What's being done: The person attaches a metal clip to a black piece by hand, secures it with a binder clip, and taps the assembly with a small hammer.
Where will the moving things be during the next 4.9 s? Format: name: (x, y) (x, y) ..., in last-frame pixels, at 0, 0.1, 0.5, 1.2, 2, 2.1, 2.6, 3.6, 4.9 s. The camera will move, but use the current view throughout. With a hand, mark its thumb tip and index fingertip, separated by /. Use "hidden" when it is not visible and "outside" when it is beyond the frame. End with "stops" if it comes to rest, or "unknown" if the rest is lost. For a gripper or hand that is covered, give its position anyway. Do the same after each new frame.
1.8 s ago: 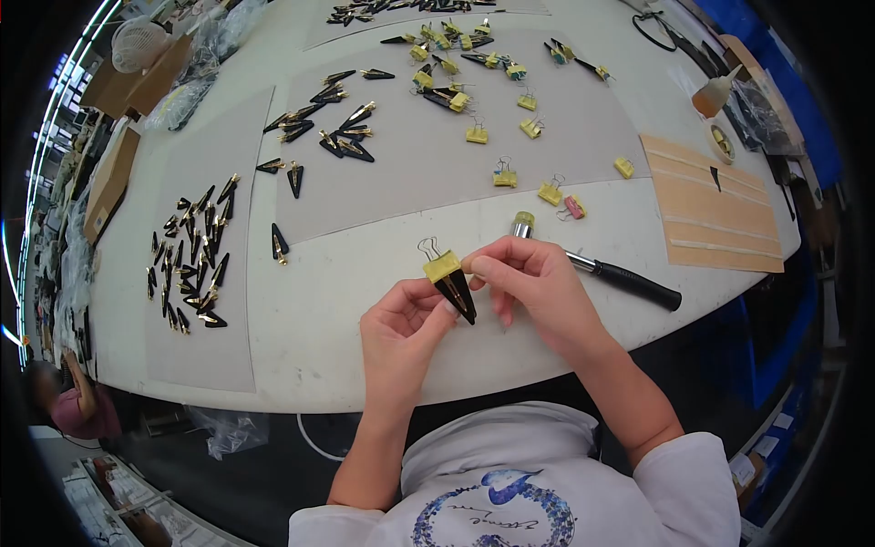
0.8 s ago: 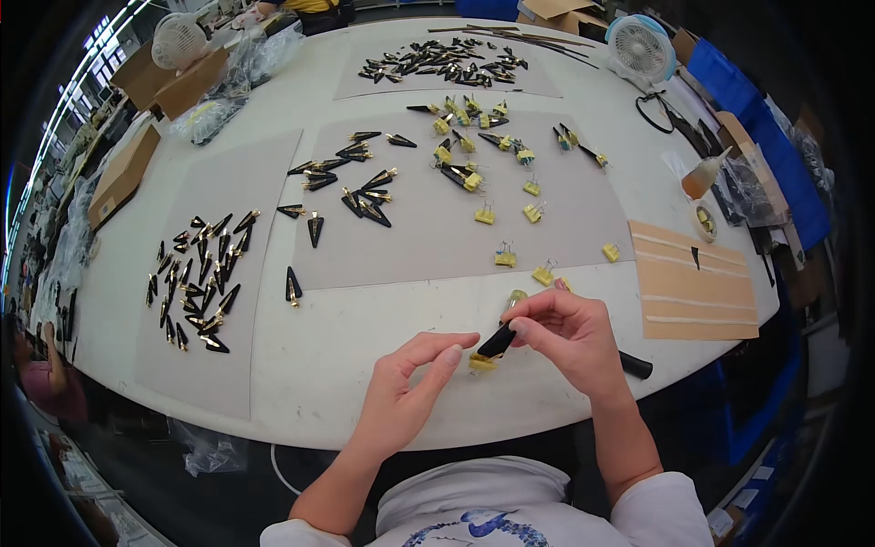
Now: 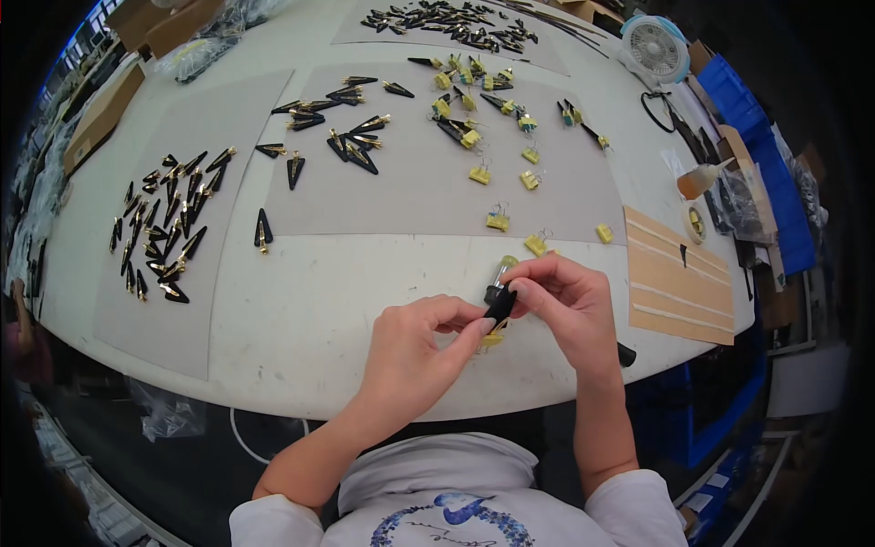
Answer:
black triangular piece with gold metal clip: (500, 308) (501, 309) (503, 310) (502, 316) (496, 314) (495, 317) (498, 324) (479, 316) (478, 326)
yellow binder clip: (492, 336) (491, 339) (495, 341) (491, 348) (488, 347) (487, 352) (490, 354) (475, 349) (476, 353)
left hand: (484, 329)/(482, 320) (481, 328)/(480, 322) (489, 327)/(490, 315) (489, 331)/(486, 322) (484, 329)/(482, 320) (490, 329)/(487, 324) (491, 337)/(500, 319) (476, 320)/(477, 306) (473, 312)/(474, 308)
right hand: (517, 283)/(507, 275) (516, 283)/(505, 275) (518, 286)/(509, 278) (516, 296)/(507, 288) (509, 301)/(501, 291) (508, 301)/(502, 293) (512, 308)/(504, 299) (498, 336)/(492, 311) (481, 357)/(484, 332)

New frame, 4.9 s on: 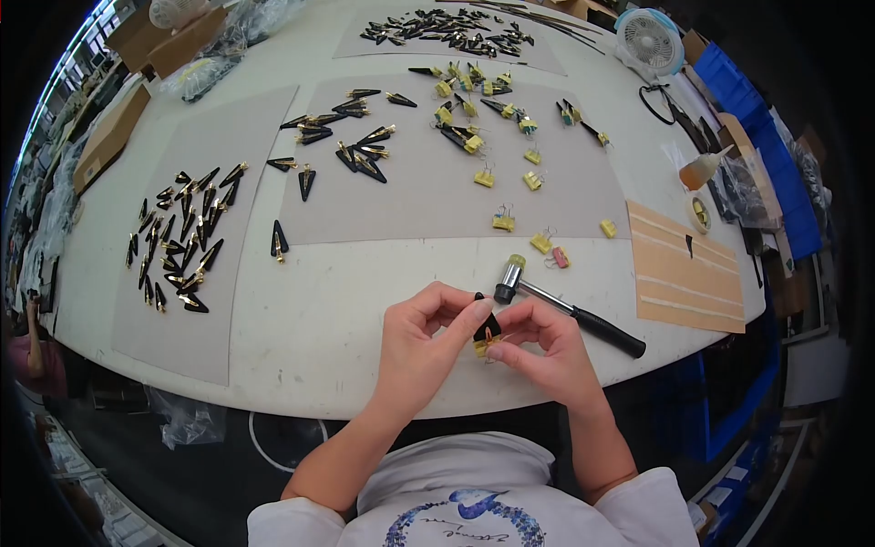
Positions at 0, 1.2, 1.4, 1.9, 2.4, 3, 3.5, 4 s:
black triangular piece with gold metal clip: (487, 321) (475, 322) (477, 321) (475, 307) (476, 299) (470, 307) stops
yellow binder clip: (485, 347) (488, 343) (489, 341) (488, 333) (477, 332) (465, 341) stops
left hand: (481, 308)/(482, 304) (460, 300)/(468, 303) (460, 299)/(465, 297) (468, 319)/(469, 311) (470, 314)/(470, 296) (463, 311)/(459, 310) (456, 317)/(457, 309) (459, 321)/(461, 313)
right hand: (491, 351)/(493, 327) (489, 349)/(488, 330) (489, 346)/(489, 326) (491, 340)/(493, 320) (493, 321)/(482, 308) (479, 325)/(480, 319) (481, 321)/(479, 316) (481, 315)/(477, 317)

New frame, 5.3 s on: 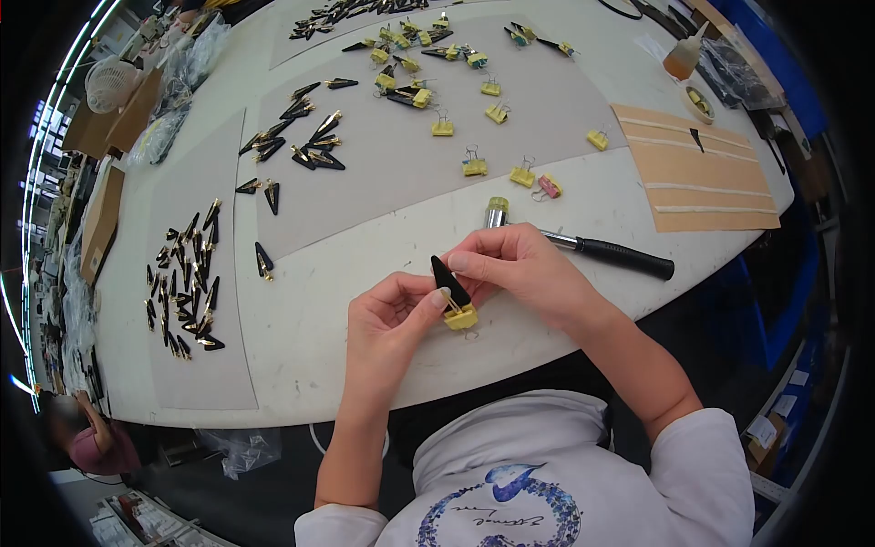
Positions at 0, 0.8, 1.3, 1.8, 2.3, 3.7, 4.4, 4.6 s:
black triangular piece with gold metal clip: (450, 284) (460, 292) (440, 283) (440, 281) (439, 286) (447, 294) (428, 299) (427, 295)
yellow binder clip: (461, 317) (470, 324) (450, 316) (452, 314) (456, 318) (456, 327) (442, 327) (441, 324)
left hand: (443, 295)/(446, 288) (455, 303)/(454, 298) (432, 294)/(434, 289) (434, 292)/(435, 288) (434, 295)/(432, 294) (435, 295)/(439, 295) (414, 276)/(422, 286) (405, 271)/(420, 279)
right hand: (453, 258)/(445, 272) (448, 259)/(445, 266) (446, 275)/(451, 281) (442, 257)/(451, 267) (435, 270)/(440, 274) (444, 277)/(448, 281) (440, 300)/(448, 301) (438, 297)/(443, 296)

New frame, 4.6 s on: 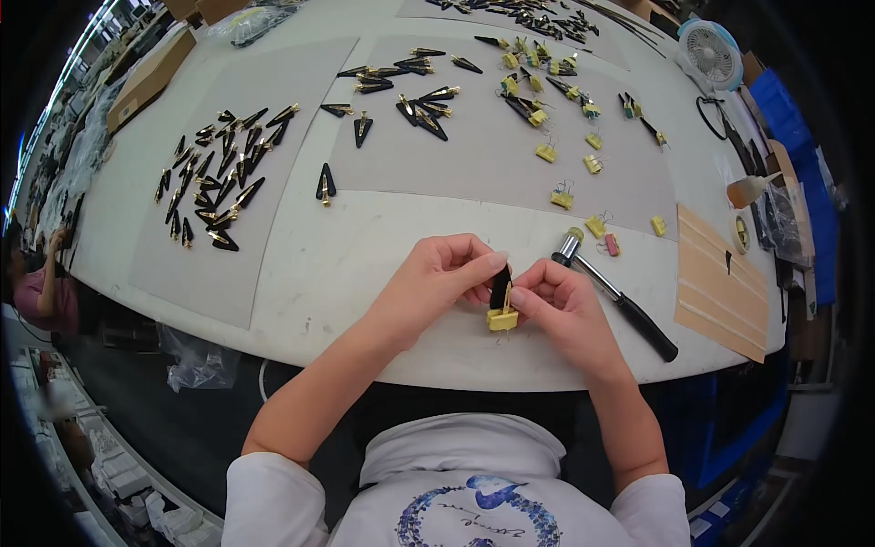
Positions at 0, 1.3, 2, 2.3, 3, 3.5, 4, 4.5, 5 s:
black triangular piece with gold metal clip: (500, 289) (511, 271) (515, 299) (497, 260) (492, 273) (510, 282) (502, 271) (543, 292) (561, 296)
yellow binder clip: (502, 320) (502, 306) (508, 324) (494, 298) (502, 306) (518, 310) (513, 307) (550, 326) (567, 329)
left hand: (496, 258)/(499, 272) (500, 277)/(496, 283) (512, 282)/(511, 291) (488, 253)/(487, 264) (480, 242)/(492, 254) (496, 290)/(500, 279) (490, 268)/(490, 265) (533, 301)/(528, 294) (556, 296)/(547, 294)
right hand: (511, 295)/(511, 296) (521, 267)/(514, 268) (520, 258)/(523, 274) (505, 279)/(509, 284) (510, 294)/(517, 294) (533, 295)/(540, 289) (537, 292)/(523, 288) (563, 305)/(563, 303) (579, 314)/(576, 317)

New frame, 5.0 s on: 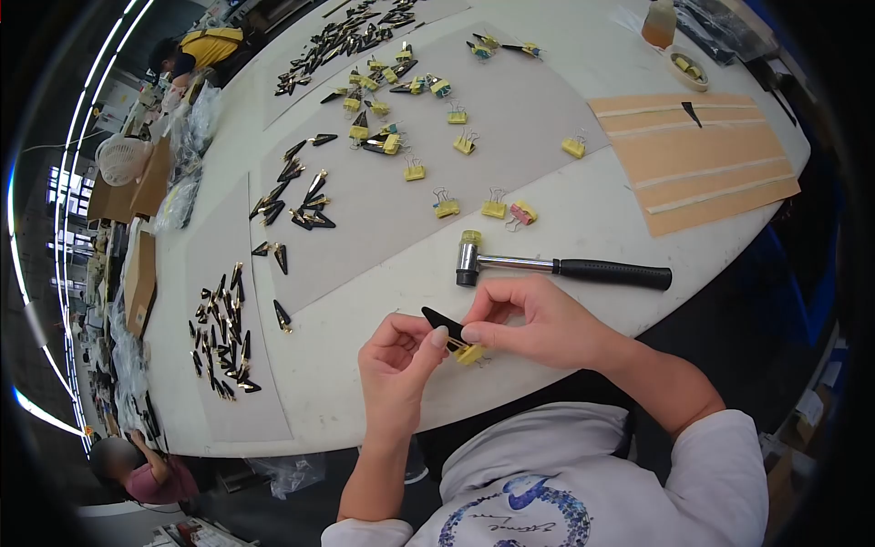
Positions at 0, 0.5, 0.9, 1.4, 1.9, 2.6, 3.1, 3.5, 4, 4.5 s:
black triangular piece with gold metal clip: (446, 328) (415, 330) (409, 316) (410, 304) (408, 315) (408, 321) (402, 320) (401, 326) (400, 337) (401, 340)
yellow binder clip: (469, 354) (443, 347) (442, 335) (430, 332) (427, 343) (424, 352) (421, 353) (416, 359) stops
left hand: (440, 331)/(435, 332) (401, 322)/(407, 322) (371, 319)/(396, 318) (401, 336)/(412, 314) (406, 336)/(412, 327) (402, 334)/(403, 332) (389, 331)/(400, 329) (390, 337)/(396, 338) (387, 327)/(398, 330) (379, 321)/(396, 327)
right hand: (470, 337)/(477, 336) (449, 367)/(448, 344) (441, 351)/(441, 337) (426, 343)/(426, 320) (425, 327)/(426, 310) (422, 333)/(430, 328) (417, 329)/(423, 322) (416, 340)/(422, 333) stops

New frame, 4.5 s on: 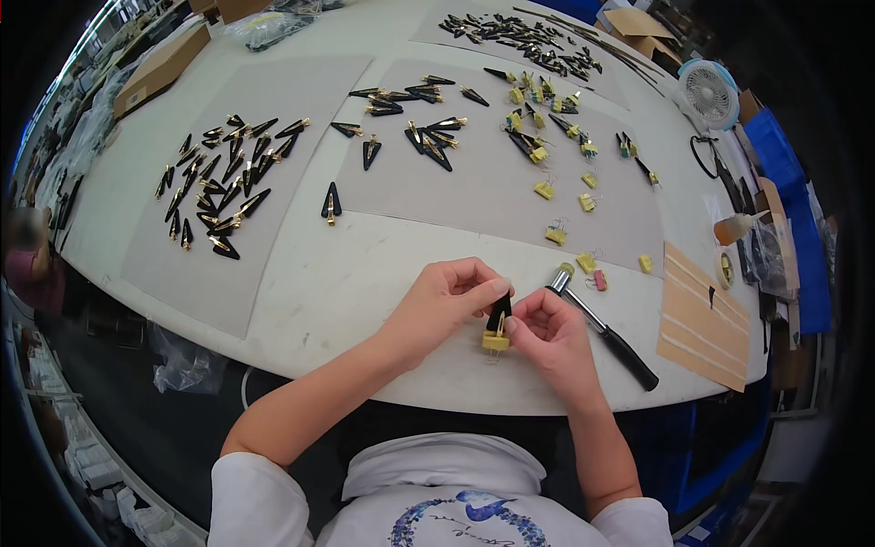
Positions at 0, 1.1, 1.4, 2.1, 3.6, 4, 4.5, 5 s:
black triangular piece with gold metal clip: (499, 313) (492, 367) (453, 395) (461, 333) (501, 353) (493, 345) (484, 358) (488, 359)
yellow binder clip: (495, 342) (497, 378) (466, 407) (514, 297) stops
left hand: (505, 285)/(504, 300) (482, 381)/(486, 376) (442, 411)/(444, 405) (439, 354)/(455, 339) (494, 342)/(491, 331) (487, 347)/(482, 332) (480, 367)/(478, 346) (486, 363)/(485, 348)
right hand: (508, 323)/(514, 320) (520, 395)/(532, 383) (489, 429)/(514, 416) (501, 315)/(509, 289) (513, 341)/(515, 342) (512, 371)/(514, 350) (519, 370)/(513, 361) (509, 359)/(505, 362)

